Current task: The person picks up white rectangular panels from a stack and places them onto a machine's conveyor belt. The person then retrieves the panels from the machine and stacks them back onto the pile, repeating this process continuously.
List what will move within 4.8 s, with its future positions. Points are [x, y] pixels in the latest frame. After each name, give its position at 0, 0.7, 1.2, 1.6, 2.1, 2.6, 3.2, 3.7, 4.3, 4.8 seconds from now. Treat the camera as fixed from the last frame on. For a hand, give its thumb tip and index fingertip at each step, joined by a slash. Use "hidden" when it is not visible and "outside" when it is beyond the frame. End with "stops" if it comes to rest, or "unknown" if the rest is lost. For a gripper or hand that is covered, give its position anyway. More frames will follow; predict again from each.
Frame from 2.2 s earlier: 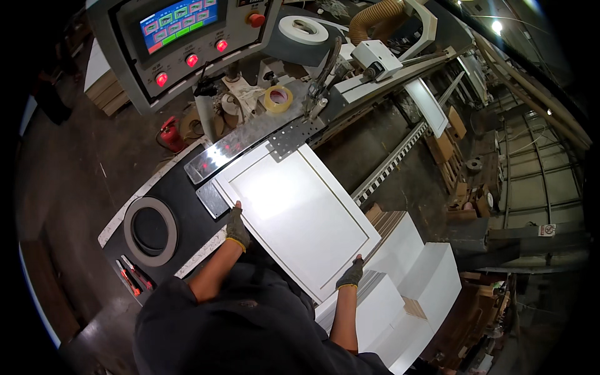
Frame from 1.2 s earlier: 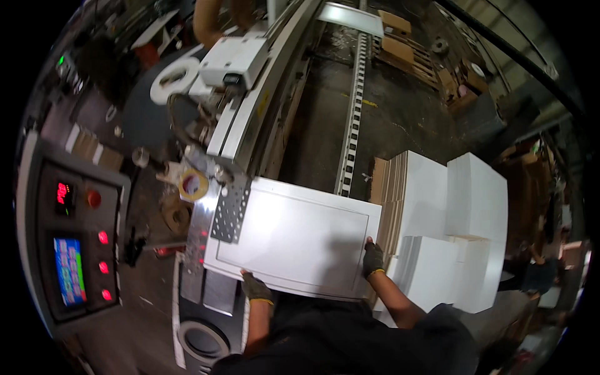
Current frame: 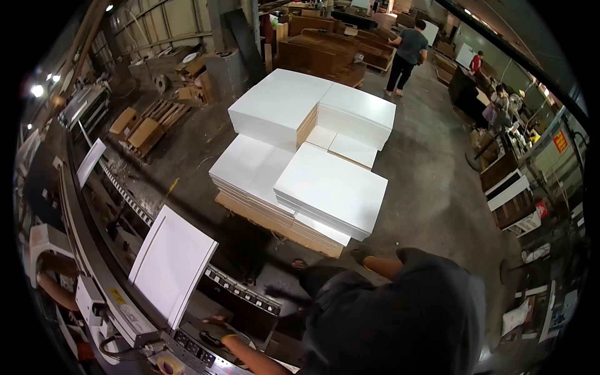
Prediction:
white cabinet door panel: [332, 186] [330, 190] [334, 194] [347, 190] [328, 179] [294, 161] [279, 260] [257, 316] [246, 326] [223, 324]
left hand: [201, 322]/[206, 315] [232, 301]/[234, 301] [331, 252]/[333, 256] [338, 234]/[346, 236] [298, 216]/[310, 213] [290, 264]/[304, 250] [269, 344]/[258, 320] outside/[259, 362] [265, 363]/[276, 356] [250, 359]/[257, 351]
right hand: [349, 250]/[353, 251] [358, 222]/[373, 227] [358, 230]/[363, 233] [367, 242]/[367, 235] [346, 199]/[340, 191] [355, 113]/[356, 114] [330, 190]/[340, 201] [283, 237]/[291, 241] [266, 256]/[276, 258] [252, 252]/[265, 255]

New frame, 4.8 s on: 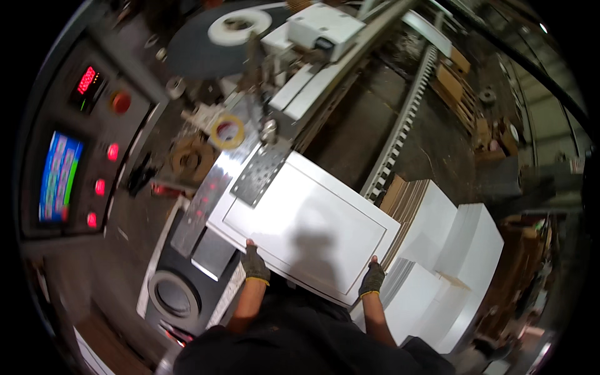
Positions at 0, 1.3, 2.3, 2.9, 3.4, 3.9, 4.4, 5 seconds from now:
white cabinet door panel: [302, 225] [436, 111] stops
white cabinet door panel: [411, 302] [411, 302] [393, 306] [407, 323] [442, 313] [433, 314] [340, 275] [295, 243]
left hand: [247, 239]/[254, 240] [324, 254]/[314, 242] [347, 280]/[346, 262] [369, 320]/[368, 318] [421, 314]/[426, 307] [342, 303]/[363, 302] [263, 281]/[274, 269] [240, 253]/[248, 253]
right hand: [375, 256]/[368, 266] [356, 327]/[353, 333] [357, 327]/[351, 330] [364, 349]/[384, 343] [443, 330]/[451, 325] [473, 371]/[476, 360] [412, 302]/[405, 294] [377, 262]/[371, 263]

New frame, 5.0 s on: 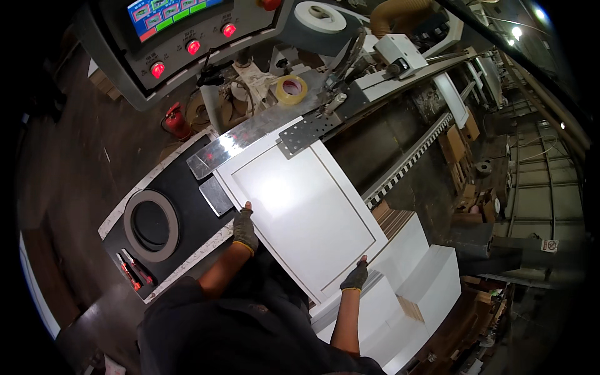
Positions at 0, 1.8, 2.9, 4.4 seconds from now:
white cabinet door panel: [298, 214] [373, 165] [470, 98] [470, 98]
white cabinet door panel: [373, 314] [373, 314] [357, 318] [423, 328]
left hand: [246, 203]/[250, 207] [329, 148]/[327, 161] [343, 229]/[340, 218] [384, 299]/[375, 304]
right hand: [365, 256]/[356, 258] [338, 290]/[331, 289] [310, 324]/[302, 323] [430, 345]/[436, 345]

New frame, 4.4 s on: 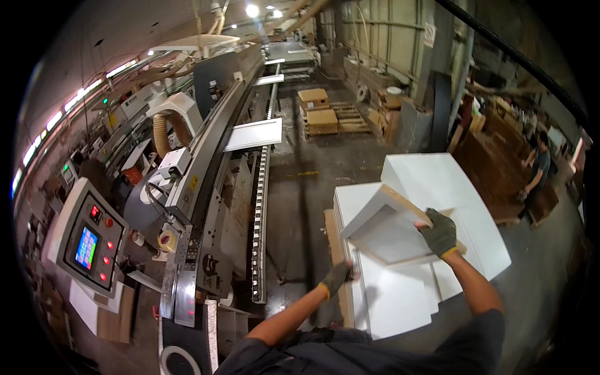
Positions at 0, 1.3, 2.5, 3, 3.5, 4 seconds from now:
white cabinet door panel: [394, 228] [257, 283] [239, 247] [248, 226] [249, 207] [246, 128]
left hand: [347, 260]/[353, 270] [212, 311]/[219, 308] [204, 285]/[213, 283] [204, 255]/[212, 254] [218, 230]/[225, 233] [219, 271]/[222, 272]
right hand: [419, 225]/[429, 214] [319, 266]/[320, 271] [286, 242]/[296, 245] [295, 218]/[293, 224] [346, 323]/[348, 330] [382, 331]/[380, 344]

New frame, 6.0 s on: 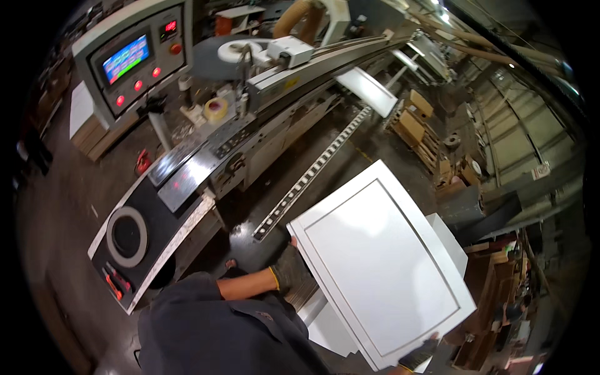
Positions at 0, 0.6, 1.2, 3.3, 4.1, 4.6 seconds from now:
white cabinet door panel: [380, 262] [265, 224] [255, 212] [368, 85] stops
white cabinet door panel: [328, 333] [328, 333] [328, 333] [328, 333] [385, 330] [415, 346]
left hand: [301, 242]/[319, 243] [204, 214]/[212, 216] [207, 214]/[208, 216] [273, 219]/[270, 204] [302, 251]/[297, 244] [330, 298]/[326, 306]
right hand: [436, 334]/[431, 326] [327, 262]/[319, 269] [315, 236]/[311, 247] [293, 328]/[285, 329] [299, 331]/[291, 335] [319, 329]/[328, 332]

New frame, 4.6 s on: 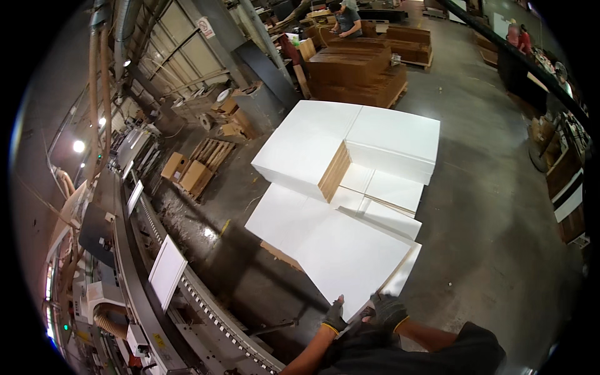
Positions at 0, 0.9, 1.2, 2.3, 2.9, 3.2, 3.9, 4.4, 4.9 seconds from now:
white cabinet door panel: [354, 262] [297, 258] [276, 307] outside [225, 366] [223, 349] [199, 321] [187, 297] [187, 297]
white cabinet door panel: [405, 270] [405, 270] [405, 270] [405, 270] [405, 270] [405, 270] [405, 270] [405, 270] [373, 260]
left hand: [340, 296]/[352, 294] [288, 332]/[295, 315] [258, 358]/[254, 337] outside outside outside [213, 356]/[217, 350] [243, 360]/[244, 362] [272, 337]/[269, 337]
right hand: [368, 317]/[375, 302] [355, 210]/[355, 200] [353, 238]/[350, 244] [271, 320]/[282, 324] [255, 312]/[266, 316] [243, 302]/[253, 304] [342, 317]/[349, 316] [389, 303]/[405, 307] [399, 294]/[406, 297]

